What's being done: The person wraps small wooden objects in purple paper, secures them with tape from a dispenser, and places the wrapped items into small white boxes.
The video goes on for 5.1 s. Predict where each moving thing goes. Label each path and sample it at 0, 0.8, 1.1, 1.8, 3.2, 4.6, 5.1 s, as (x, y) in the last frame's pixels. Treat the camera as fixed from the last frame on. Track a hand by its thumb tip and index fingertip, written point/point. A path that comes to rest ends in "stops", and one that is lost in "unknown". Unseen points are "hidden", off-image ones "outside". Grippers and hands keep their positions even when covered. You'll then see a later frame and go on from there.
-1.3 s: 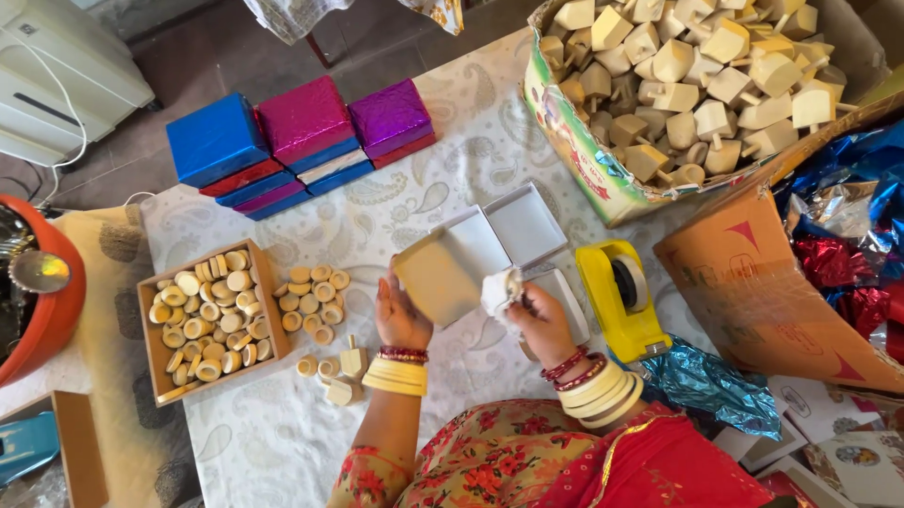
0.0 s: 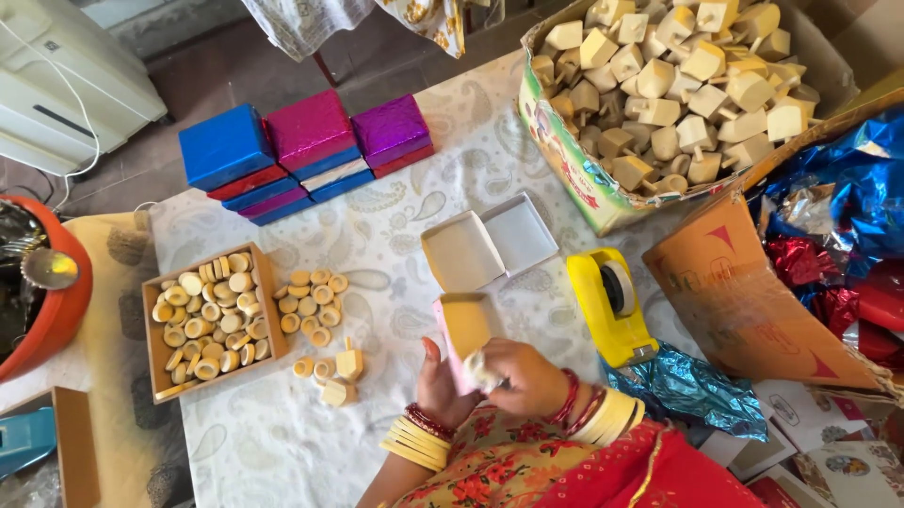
pink cardboard box lid: (468, 336) (437, 319) (456, 336) (416, 303) (423, 315) (449, 332) (476, 345)
small white wiping cloth: (480, 371) (431, 373) (442, 295) (431, 357) (421, 333) (431, 340) (490, 289)
left hand: (424, 338)/(473, 328) (388, 336)/(439, 306) (427, 340)/(467, 309) (368, 327)/(423, 288) (372, 341)/(414, 303) (451, 352)/(447, 327) (475, 392)/(466, 350)
right hand: (492, 389)/(476, 377) (458, 382)/(432, 371) (453, 330)/(439, 303) (459, 372)/(435, 358) (437, 341)/(418, 307) (450, 330)/(431, 323) (505, 289)/(488, 282)

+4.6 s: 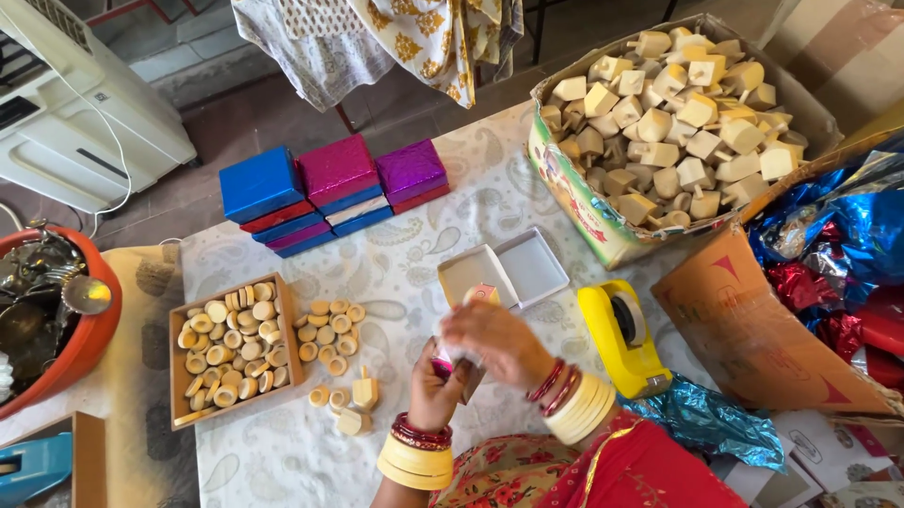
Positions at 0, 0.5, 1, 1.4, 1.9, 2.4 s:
pink cardboard box lid: (463, 346) (491, 357) (489, 353) (507, 321) (475, 333) (462, 335)
small white wiping cloth: (449, 347) (505, 303) (482, 306) (450, 364) (520, 286) hidden
left hand: (466, 366)/(462, 341) (490, 404)/(481, 362) (500, 383)/(487, 365) (503, 393)/(491, 355) (469, 367)/(464, 345) (448, 364)/(443, 344)
right hand: (468, 339)/(449, 331) (519, 304)/(503, 297) (503, 306)/(491, 297) (468, 362)/(456, 346) (528, 286)/(516, 275) (527, 337)/(516, 299)

